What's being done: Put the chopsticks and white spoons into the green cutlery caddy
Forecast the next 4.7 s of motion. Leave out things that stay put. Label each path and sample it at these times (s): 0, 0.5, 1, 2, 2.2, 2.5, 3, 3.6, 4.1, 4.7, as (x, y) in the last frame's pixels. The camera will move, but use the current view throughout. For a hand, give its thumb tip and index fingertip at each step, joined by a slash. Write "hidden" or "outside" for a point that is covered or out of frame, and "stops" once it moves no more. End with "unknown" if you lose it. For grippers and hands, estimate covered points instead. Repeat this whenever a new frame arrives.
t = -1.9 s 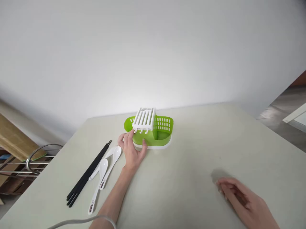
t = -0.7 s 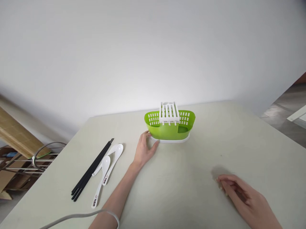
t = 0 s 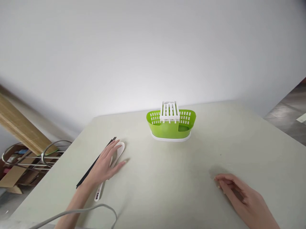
three white spoons: (113, 162) (117, 164) (158, 166) (182, 171) stops
pair of black chopsticks: (92, 167) (92, 167) (92, 167) (92, 167) (92, 167) (101, 160) (104, 162) (131, 169) (153, 168) (150, 176)
pair of black chopsticks: (92, 168) (92, 168) (92, 168) (92, 168) (92, 168) (102, 161) (105, 163) (132, 170) (154, 169) (153, 179)
pair of black chopsticks: (93, 169) (93, 169) (93, 169) (93, 169) (93, 169) (103, 161) (106, 165) (133, 172) (156, 171) (156, 182)
left hand: (124, 161)/(123, 145) (124, 165)/(125, 149) (161, 170)/(166, 157) (127, 156)/(127, 146) (111, 158)/(108, 149) (105, 158)/(103, 146) (108, 157)/(110, 147) (136, 165)/(134, 151) (158, 170)/(154, 154) (136, 138)/(136, 137)

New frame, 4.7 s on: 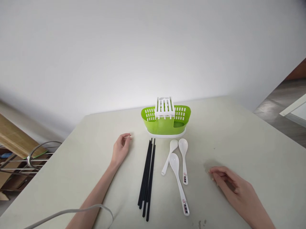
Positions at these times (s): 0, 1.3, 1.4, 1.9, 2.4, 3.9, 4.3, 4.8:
pair of black chopsticks: (145, 174) (145, 174) (145, 174) (145, 174) (145, 175) (124, 163) (124, 153) (125, 151)
left hand: (130, 137)/(130, 136) (144, 149)/(142, 147) (146, 150)/(143, 148) (147, 153)/(144, 149) (147, 153)/(144, 149) (135, 150)/(136, 147) (136, 146)/(135, 146) (135, 146)/(135, 148)

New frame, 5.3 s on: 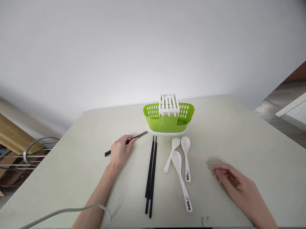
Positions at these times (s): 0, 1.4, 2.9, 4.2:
pair of black chopsticks: (127, 143) (119, 143) (159, 155) (117, 115)
left hand: (135, 139)/(134, 139) (109, 130)/(119, 141) (153, 139)/(162, 140) (90, 100)/(99, 114)
right hand: (217, 171)/(214, 170) (217, 171)/(212, 170) (188, 183)/(196, 205) (221, 178)/(206, 170)

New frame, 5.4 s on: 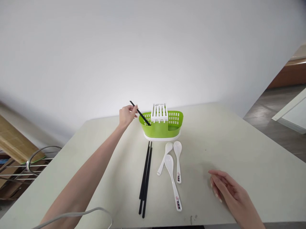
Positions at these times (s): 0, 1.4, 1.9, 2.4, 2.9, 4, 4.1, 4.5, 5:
pair of black chopsticks: (144, 177) (143, 175) (131, 165) (125, 167) (130, 149) (140, 156) (140, 157) (144, 159) (148, 159)
left hand: (138, 106)/(137, 112) (147, 152)/(147, 144) (137, 144)/(135, 139) (133, 147)/(132, 150) (136, 145)/(136, 148) (133, 142)/(134, 143) (134, 143)/(135, 144) (138, 144)/(138, 145) (140, 146)/(140, 146)
right hand: (214, 178)/(208, 175) (210, 176)/(206, 174) (210, 176)/(206, 173) (209, 175)/(206, 175) (209, 176)/(206, 175) (176, 173)/(173, 169) (166, 181)/(166, 173) (160, 182)/(160, 179) (163, 180)/(160, 177)

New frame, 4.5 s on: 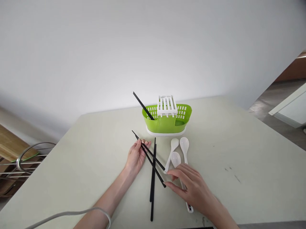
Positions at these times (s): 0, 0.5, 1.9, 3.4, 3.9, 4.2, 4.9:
pair of black chopsticks: (150, 156) (155, 157) (156, 153) stops
left hand: (140, 140)/(142, 141) (144, 142)/(144, 142) (148, 141)/(148, 141) (148, 144)/(156, 140) (147, 143)/(154, 139) stops
right hand: (169, 182)/(169, 178) (172, 179)/(169, 176) (176, 174)/(174, 169) (178, 171)/(177, 171) (182, 168)/(178, 174) (182, 168)/(177, 173) (179, 169)/(177, 172)

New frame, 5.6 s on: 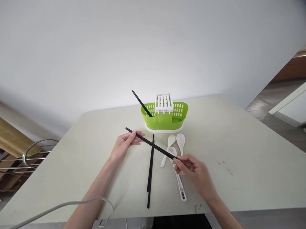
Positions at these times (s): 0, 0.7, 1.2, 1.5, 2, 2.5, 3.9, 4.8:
pair of black chopsticks: (153, 145) (108, 104) (132, 102) (138, 103) (141, 104) stops
pair of black chopsticks: (151, 171) (151, 171) (151, 171) (151, 171) (151, 171) (151, 171) (142, 149) (141, 149)
left hand: (137, 132)/(142, 135) (90, 94)/(93, 102) (127, 91)/(124, 99) (137, 96)/(134, 102) (143, 98)/(138, 105) (143, 120)/(140, 124) (151, 147)/(150, 144) (150, 147)/(147, 148)

